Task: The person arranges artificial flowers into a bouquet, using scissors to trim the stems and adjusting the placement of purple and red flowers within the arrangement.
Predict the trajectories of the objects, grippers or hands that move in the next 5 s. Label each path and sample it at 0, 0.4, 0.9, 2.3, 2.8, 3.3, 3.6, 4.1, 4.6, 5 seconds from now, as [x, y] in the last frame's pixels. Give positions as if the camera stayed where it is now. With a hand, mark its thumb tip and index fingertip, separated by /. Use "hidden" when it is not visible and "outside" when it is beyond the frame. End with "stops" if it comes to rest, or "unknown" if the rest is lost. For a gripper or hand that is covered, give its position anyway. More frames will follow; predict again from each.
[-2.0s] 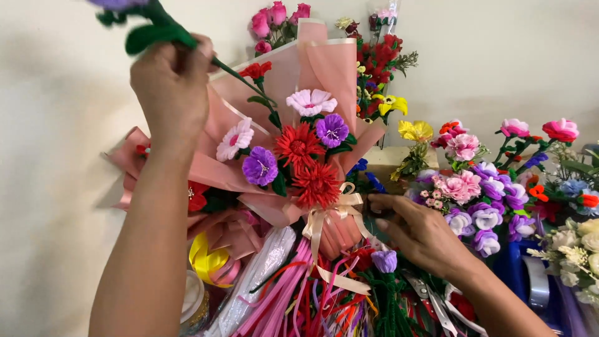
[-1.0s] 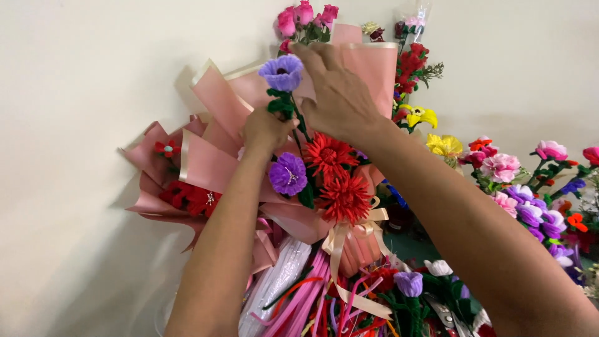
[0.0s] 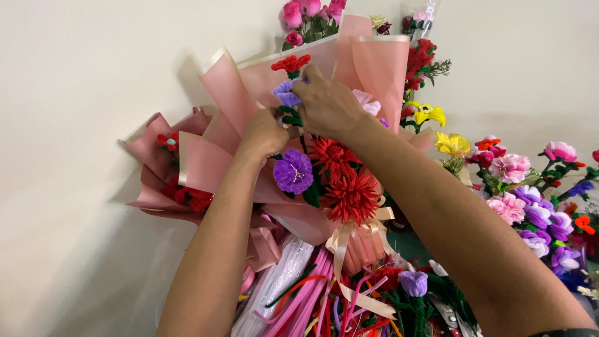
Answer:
lavender pipe-cleaner flower with leaves: [287, 93] [285, 92] [287, 94] [307, 51] [306, 75] [360, 90] [359, 107] [377, 131] [361, 137] [353, 124]
bouquet wrapped in pink paper: [314, 157] [314, 157] [314, 157] [318, 160] [346, 167] [371, 174] [379, 188] [384, 202] [379, 203] [377, 194]
left hand: [304, 131]/[288, 117] [294, 126]/[290, 112] [299, 115]/[290, 104] [304, 141]/[285, 124] [335, 168]/[308, 137] [362, 192]/[333, 149] [369, 207]/[342, 161] [370, 233]/[345, 184] [370, 233]/[345, 184] [367, 224]/[342, 177]
right hand: [305, 104]/[297, 93] [301, 105]/[296, 95] [313, 87]/[312, 86] [304, 102]/[312, 102] [308, 120]/[318, 123] [346, 141]/[351, 149] [362, 156]/[360, 156] [354, 164]/[350, 162] [348, 164]/[355, 161] [337, 147]/[342, 146]

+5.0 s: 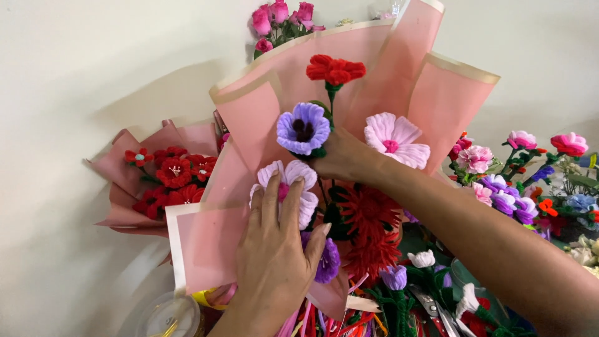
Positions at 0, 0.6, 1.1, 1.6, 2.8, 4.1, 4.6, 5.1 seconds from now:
lavender pipe-cleaner flower with leaves: [303, 128] [295, 121] [300, 119] [268, 125] stops
bouquet wrapped in pink paper: [339, 192] [336, 180] [336, 180] [319, 170] [282, 169] stops
lavender cup-shaped pipe-cleaner flower: [444, 274] [444, 274] [444, 274] [444, 274] [444, 274] [444, 274] [444, 277] [462, 259]
white pipe-cleaner flower: [421, 258] [421, 258] [421, 258] [421, 258] [421, 258] [376, 284] [381, 278] [389, 268]
left hand: [325, 222]/[299, 179] [322, 207]/[297, 165] [322, 203]/[297, 162] [300, 181]/[274, 152] [296, 219]/[288, 186] [430, 327]/[418, 316] [430, 331]/[418, 311] [433, 320]/[424, 304]
right hand: [299, 150]/[304, 148] [308, 159]/[301, 147] [324, 159]/[323, 150] [314, 146]/[329, 152] outside outside/[446, 334] [444, 304]/[449, 296] [462, 285]/[455, 270]

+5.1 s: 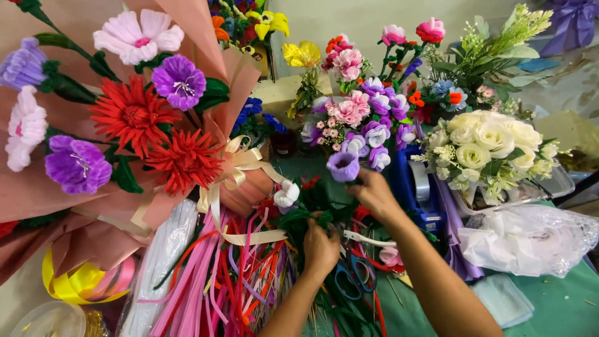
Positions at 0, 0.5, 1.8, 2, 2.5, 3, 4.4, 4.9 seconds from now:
lavender cup-shaped pipe-cleaner flower: [343, 167] [384, 135] [360, 221] [358, 220] [324, 210] [327, 221] [270, 280] [263, 267]
white pipe-cleaner flower: [286, 194] [314, 168] stops
blue-handled scissors: [350, 266] [350, 266] [350, 266] [350, 266] [350, 266] [350, 266] [350, 266] [337, 250]
left hand: [331, 226]/[324, 215] [347, 209]/[330, 208] [347, 277]/[358, 281] [348, 278]/[359, 280] [333, 273]/[344, 276] [327, 273]/[334, 263] [293, 292]/[297, 282] [280, 280]/[292, 265]
right hand: [347, 189]/[342, 178] [379, 168]/[373, 169] [356, 240]/[350, 217] [352, 239]/[345, 219] [349, 245]/[341, 215] [336, 263]/[337, 273] [308, 305]/[292, 289] [341, 281]/[343, 257]

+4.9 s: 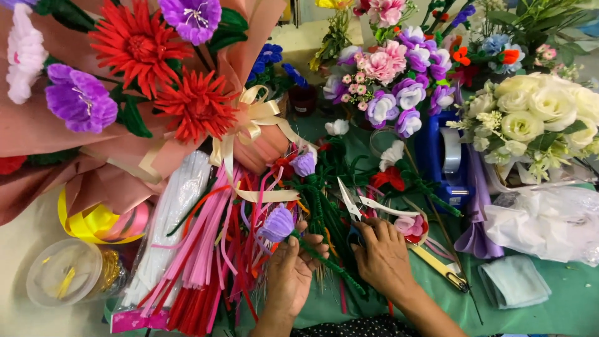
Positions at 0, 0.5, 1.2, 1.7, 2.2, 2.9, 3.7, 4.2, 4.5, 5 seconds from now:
lavender cup-shaped pipe-cleaner flower: [277, 225] [283, 232] [269, 221] [263, 233] [251, 236] [247, 223] [242, 202] [238, 210] [238, 212] [240, 207]
blue-handled scissors: [357, 215] [358, 214] [367, 223] stops
left hand: [293, 239]/[306, 225] [308, 251]/[309, 230] [298, 239]/[299, 221] [318, 257]/[323, 247] [303, 259]/[306, 243] [284, 247]/[293, 238] [277, 228]/[285, 217] [270, 239]/[276, 226] [271, 238]/[279, 224] [301, 254]/[311, 238]
right hand: [354, 246]/[358, 223] [371, 240]/[360, 213] [365, 262]/[348, 270] [357, 279]/[355, 294] [341, 275]/[343, 292] [328, 211]/[332, 201] [338, 219]/[338, 212] [340, 260]/[320, 248] [333, 254]/[327, 240] [328, 272]/[329, 284]

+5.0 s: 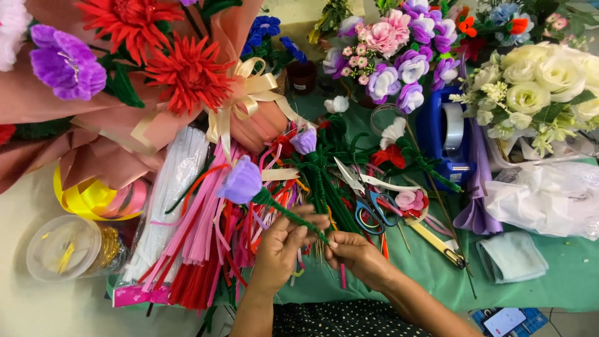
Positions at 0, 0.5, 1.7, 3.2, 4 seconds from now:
left hand: [302, 225]/[312, 210] [309, 219]/[313, 215] [326, 204]/[328, 208] [321, 201]/[322, 203] [320, 202]/[321, 204]
right hand: [329, 246]/[330, 257] [336, 238]/[338, 248] [356, 226]/[356, 229] [350, 227]/[347, 233] [356, 222]/[350, 228]

